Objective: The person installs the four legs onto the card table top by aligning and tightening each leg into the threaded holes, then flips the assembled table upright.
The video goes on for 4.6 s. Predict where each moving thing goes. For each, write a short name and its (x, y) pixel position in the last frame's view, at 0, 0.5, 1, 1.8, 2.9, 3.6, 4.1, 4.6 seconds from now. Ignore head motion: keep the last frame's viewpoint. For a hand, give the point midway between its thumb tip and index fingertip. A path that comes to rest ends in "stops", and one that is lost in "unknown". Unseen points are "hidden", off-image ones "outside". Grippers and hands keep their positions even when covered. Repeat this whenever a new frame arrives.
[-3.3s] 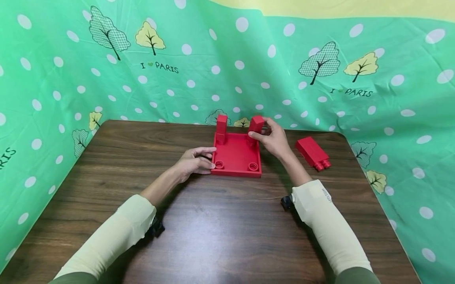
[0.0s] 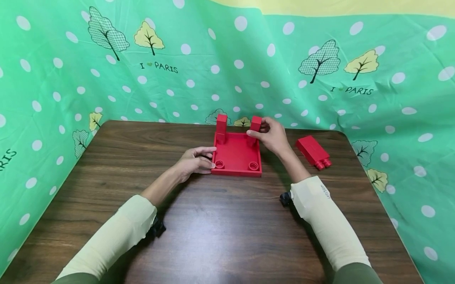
red square table leg: (310, 153) (310, 153) (310, 153) (310, 153) (310, 153) (310, 153) (306, 151) (300, 152)
right hand: (260, 128) (259, 129) (260, 126) (261, 129) (287, 140) (310, 145) (316, 148) (310, 151)

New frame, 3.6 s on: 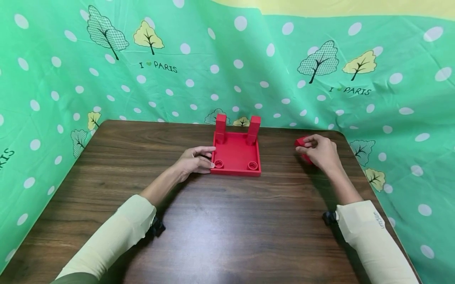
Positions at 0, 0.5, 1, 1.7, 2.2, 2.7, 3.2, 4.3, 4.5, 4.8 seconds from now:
red square table leg: (304, 151) (304, 150) (299, 152) (296, 153) (290, 149) (277, 146) (263, 141) (230, 147) (226, 146) (220, 148)
right hand: (308, 145) (315, 148) (309, 150) (307, 151) (299, 145) (288, 141) (273, 137) (239, 143) (235, 144) (230, 147)

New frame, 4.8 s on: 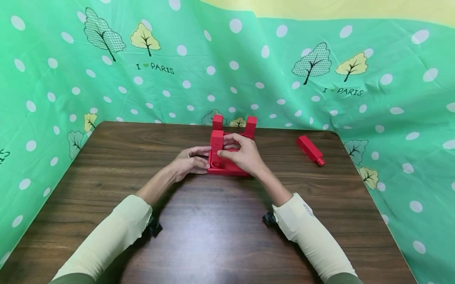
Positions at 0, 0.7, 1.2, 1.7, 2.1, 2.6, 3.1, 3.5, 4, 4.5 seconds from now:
right hand: (227, 146) (224, 151) (225, 151) (220, 152) (220, 153) (218, 153) (221, 153) stops

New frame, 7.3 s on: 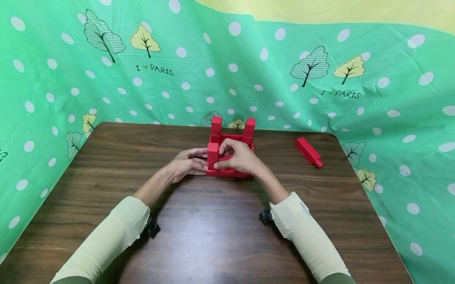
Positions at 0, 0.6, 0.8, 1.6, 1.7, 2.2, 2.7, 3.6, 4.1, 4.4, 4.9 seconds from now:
left hand: (213, 159) (213, 159) (213, 159) (214, 159) (214, 159) (214, 159) (214, 159) (211, 179) (223, 183) (232, 183) (243, 185)
right hand: (224, 160) (220, 158) (221, 158) (221, 160) (221, 160) (222, 160) (230, 159) (272, 153) (289, 146) (298, 143) (310, 142)

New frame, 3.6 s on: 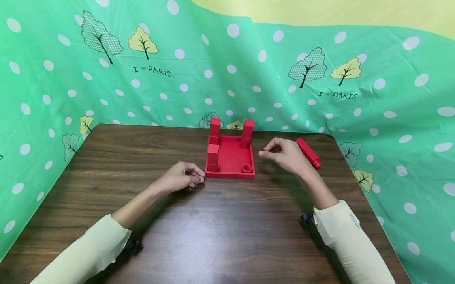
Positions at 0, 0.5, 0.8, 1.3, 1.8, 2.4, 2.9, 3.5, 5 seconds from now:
red square table leg: (309, 152) (308, 153) (307, 153) (306, 153) (306, 152) (304, 150) (296, 148) (284, 145) (252, 154)
left hand: (210, 181) (221, 185) (231, 184) (242, 186) unknown
right hand: (270, 154) (287, 146) (297, 144) (308, 142) (313, 143) (313, 149) (303, 144) (292, 141) (261, 152)

